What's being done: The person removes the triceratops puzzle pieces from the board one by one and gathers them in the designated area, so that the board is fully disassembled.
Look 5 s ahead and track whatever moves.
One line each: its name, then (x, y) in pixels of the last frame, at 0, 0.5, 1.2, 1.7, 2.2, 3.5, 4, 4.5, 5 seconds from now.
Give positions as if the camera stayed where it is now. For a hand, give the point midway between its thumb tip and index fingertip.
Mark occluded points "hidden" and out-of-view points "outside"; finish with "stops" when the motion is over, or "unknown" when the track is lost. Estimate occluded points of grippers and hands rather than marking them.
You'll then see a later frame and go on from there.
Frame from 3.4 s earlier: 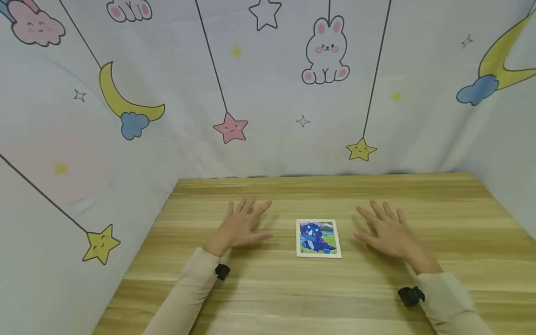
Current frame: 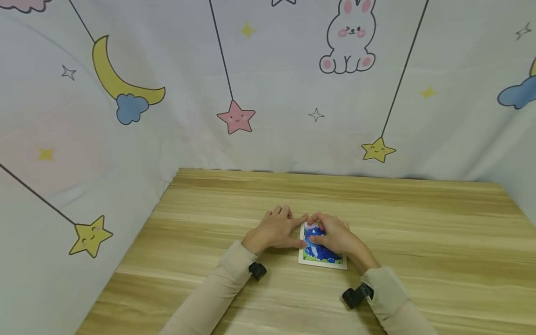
blue and pink corner puzzle piece: (312, 230) (313, 229) (327, 225) (364, 229) stops
right hand: (304, 230) (306, 228) (323, 219) (356, 223) (359, 224) (316, 232) stops

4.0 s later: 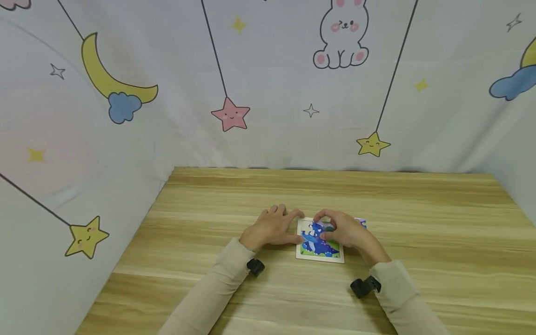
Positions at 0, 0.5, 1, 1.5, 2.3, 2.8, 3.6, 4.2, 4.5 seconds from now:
blue and white edge puzzle piece: (318, 228) (318, 228) (318, 226) (318, 226) (358, 208) (378, 219) (379, 226) stops
right hand: (311, 227) (308, 228) (311, 227) (314, 227) (354, 210) (373, 217) (376, 222) (372, 220) (361, 215)

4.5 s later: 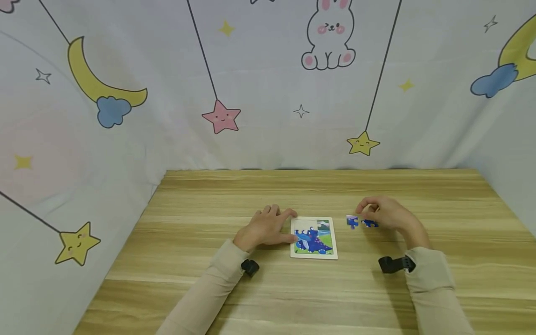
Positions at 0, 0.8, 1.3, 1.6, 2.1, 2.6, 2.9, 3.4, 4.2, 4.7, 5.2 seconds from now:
teal mountain corner puzzle piece: (323, 225) (323, 225) (323, 226) (323, 226) (324, 227) (345, 218) (371, 213) (391, 224) stops
right hand: (353, 213) (319, 226) (318, 228) (318, 226) (320, 224) (340, 212) (363, 208) (384, 218) (370, 216) (325, 226) (297, 237)

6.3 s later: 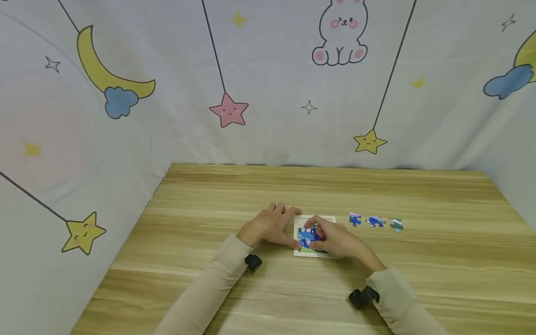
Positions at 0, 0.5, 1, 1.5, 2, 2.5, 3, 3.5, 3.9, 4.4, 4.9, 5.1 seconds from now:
light blue edge puzzle piece: (306, 234) (307, 234) (319, 232) (356, 234) stops
dark blue center puzzle piece: (317, 234) (317, 234) (317, 234) (317, 234) (317, 234) (317, 234) (317, 234) (317, 232) (319, 232) (337, 219) (375, 225) (382, 235)
right hand: (302, 235) (303, 234) (318, 229) (351, 228) (351, 229) (337, 227) (312, 232) (312, 230) (317, 226) (338, 212) (369, 214) (374, 222)

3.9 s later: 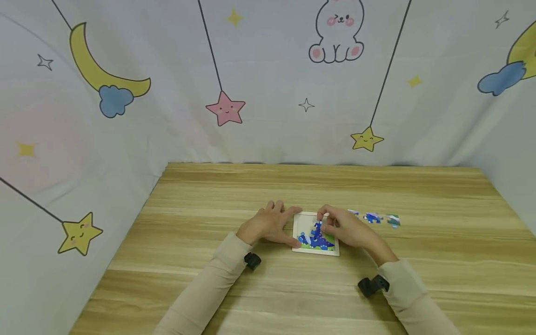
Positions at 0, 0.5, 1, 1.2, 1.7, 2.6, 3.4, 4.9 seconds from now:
dark blue center puzzle piece: (317, 229) (335, 216) (372, 222) (379, 232) stops
green and light blue puzzle piece: (328, 233) (328, 233) (328, 233) (328, 233) (328, 233) (328, 233) (329, 233) (397, 233)
right hand: (315, 223) (336, 210) (367, 211) (371, 219) (370, 223) (336, 225) (325, 233) (392, 229)

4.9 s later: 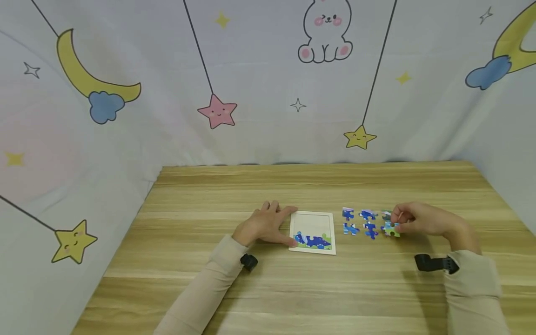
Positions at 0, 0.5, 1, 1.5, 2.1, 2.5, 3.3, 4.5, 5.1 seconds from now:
blue and green corner puzzle piece: (300, 240) (300, 240) (300, 240) (300, 240) (301, 240) (301, 239) (300, 240) (307, 240) (352, 243)
right hand: (386, 226) (387, 226) (366, 223) (321, 232) (296, 238) (298, 237) (300, 234) (305, 235) (350, 239)

